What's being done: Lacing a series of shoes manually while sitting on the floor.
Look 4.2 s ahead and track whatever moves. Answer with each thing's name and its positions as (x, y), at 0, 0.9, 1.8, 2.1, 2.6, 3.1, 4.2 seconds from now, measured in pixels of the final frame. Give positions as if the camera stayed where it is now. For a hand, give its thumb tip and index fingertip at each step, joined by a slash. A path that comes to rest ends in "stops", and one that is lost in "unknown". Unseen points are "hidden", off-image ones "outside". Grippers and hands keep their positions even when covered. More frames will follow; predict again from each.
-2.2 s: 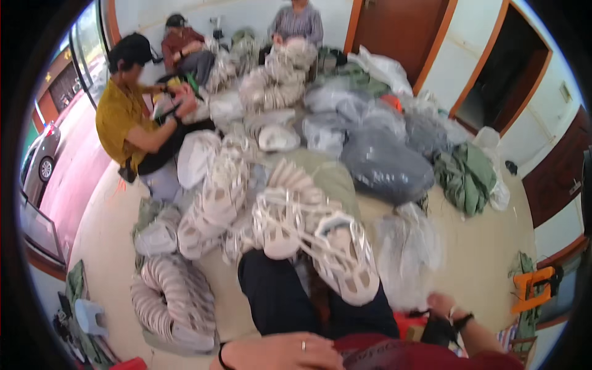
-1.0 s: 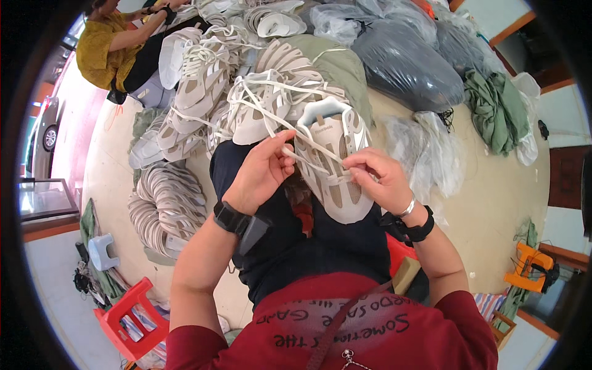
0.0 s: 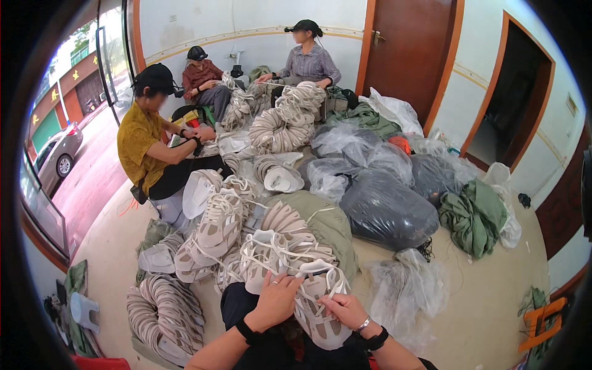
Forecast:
flat cream shoelace: (310, 300) (268, 303) (271, 333) (272, 330) (306, 321) (318, 317) (327, 323)
left hand: (293, 294)/(302, 278) (193, 278)/(199, 281) (144, 335)/(142, 332) (158, 342)/(158, 342) (155, 343)/(158, 342) (152, 341)/(156, 342) (154, 348)/(157, 348)
right hand: (325, 300)/(318, 303) (327, 300)/(319, 301) (330, 296)/(321, 299) (331, 296)/(323, 299) (393, 278)/(388, 276) (467, 278)/(465, 274) (492, 311)/(489, 312)

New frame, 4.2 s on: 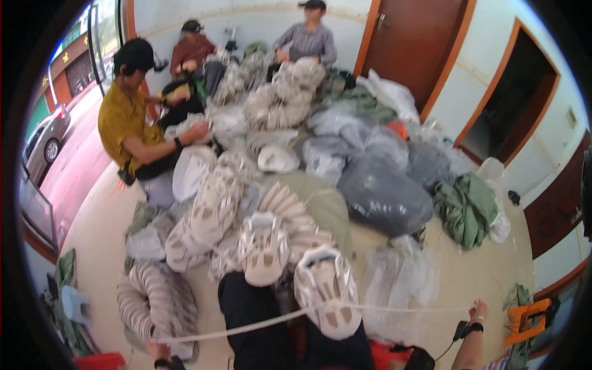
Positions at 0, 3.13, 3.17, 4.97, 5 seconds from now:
flat cream shoelace: (328, 304) (354, 344) (346, 343) (310, 301) (311, 300)
left hand: (150, 337)/(153, 336) outside (287, 360)/(283, 363) (343, 329)/(339, 328) (342, 329)/(338, 328)
right hand: (482, 298)/(479, 298) (434, 285)/(426, 272) (423, 288)/(415, 275) (349, 324)/(349, 320) (349, 323)/(348, 320)

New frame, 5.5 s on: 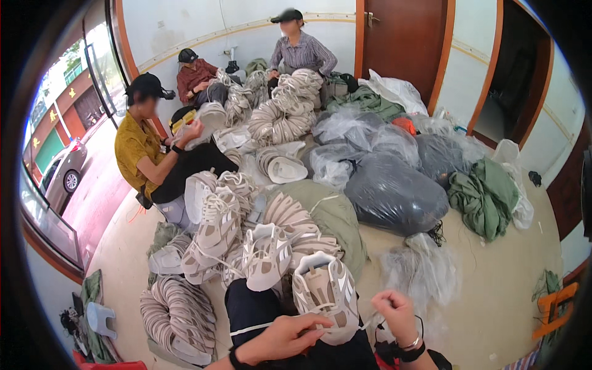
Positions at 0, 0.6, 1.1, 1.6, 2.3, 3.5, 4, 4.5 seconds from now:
flat cream shoelace: (328, 319) (317, 308) (330, 305) (329, 308) (332, 309) (317, 293) (318, 300) (323, 305)
left hand: (321, 333)/(331, 323) (319, 293)/(322, 289) (330, 293)/(329, 285) (331, 294)/(331, 287) (335, 294)/(335, 288) (205, 257)/(201, 257) (275, 287)/(274, 271) (320, 289)/(317, 286)
right hand: (372, 305)/(370, 302) (352, 296)/(354, 296) (348, 294)/(351, 294) (346, 297)/(349, 297) (348, 295)/(349, 294) (346, 294)/(348, 295) (367, 292)/(361, 280) (334, 325)/(330, 311)

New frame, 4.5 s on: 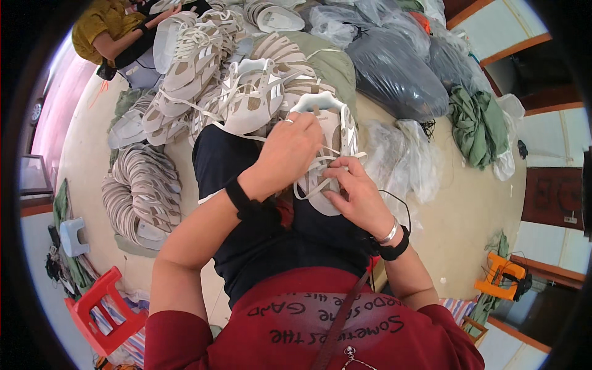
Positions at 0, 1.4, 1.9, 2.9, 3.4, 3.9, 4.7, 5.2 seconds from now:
flat cream shoelace: (319, 166) (341, 158) (335, 165) (325, 160) (316, 155) (320, 145) (316, 156) (324, 156)
left hand: (318, 146)/(315, 141) (319, 159)/(325, 144) (315, 158)/(319, 142) (302, 134)/(291, 140) (228, 115)/(223, 133) (200, 106)/(199, 123) (142, 93)/(136, 79) (313, 160)/(298, 167)
right hand: (330, 195)/(327, 176) (364, 159)/(363, 150) (362, 166)/(364, 164) (345, 162)/(351, 144) (348, 155)/(350, 144) (348, 155)/(348, 149) (338, 161)/(339, 149) (343, 164)/(338, 146)

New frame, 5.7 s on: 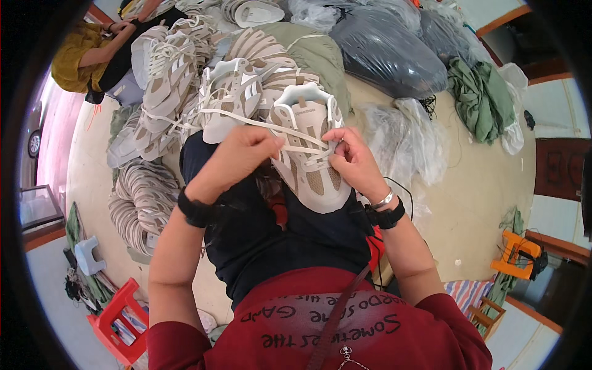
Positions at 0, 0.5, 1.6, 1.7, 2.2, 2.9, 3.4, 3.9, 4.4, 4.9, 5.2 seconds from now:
flat cream shoelace: (303, 150) (296, 154) (287, 157) (285, 158) (251, 170) (249, 168) (279, 161) (284, 159) (292, 157) (303, 154) (306, 153)
left hand: (283, 141)/(272, 158) (247, 164)/(239, 164) (242, 134)/(263, 134) (209, 133)/(226, 125) (123, 180)/(130, 170) (119, 192)/(128, 184) (298, 221)/(297, 261) (312, 229)/(314, 196) (286, 184)/(289, 185) (288, 161)/(288, 162) (291, 154)/(287, 153)
right hand: (334, 158)/(326, 140) (333, 159)/(325, 141) (312, 174)/(308, 163) (324, 173)/(317, 161) (342, 173)/(336, 166) (343, 203)/(335, 196) (315, 233)/(293, 213) (317, 221)/(317, 213) (323, 151)/(322, 147) (329, 138)/(324, 133) (320, 143)/(316, 140)

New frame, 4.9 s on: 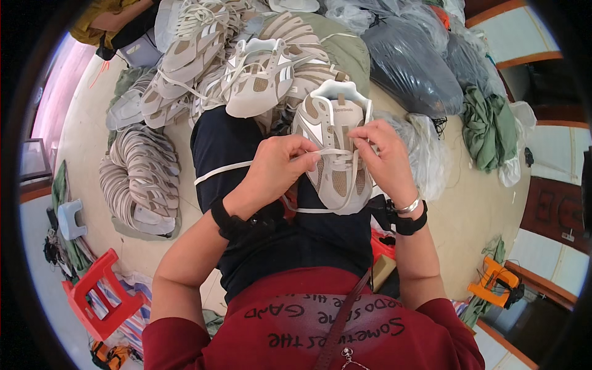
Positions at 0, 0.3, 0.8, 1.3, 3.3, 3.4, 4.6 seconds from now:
flat cream shoelace: (328, 152) (330, 151) (330, 153) (332, 154) (320, 154) (321, 154) (355, 143)
left hand: (314, 156)/(313, 156) (317, 149)/(311, 147) (316, 149)/(311, 148) (325, 149)/(313, 147) (343, 200)/(332, 192) (342, 200)/(330, 194) (305, 155)/(303, 145)
right hand: (360, 141)/(356, 135) (349, 144)/(345, 140) (346, 150)/(340, 141) (342, 144)/(337, 138) (348, 151)/(352, 141) (347, 151)/(352, 142) (457, 131)/(456, 134)

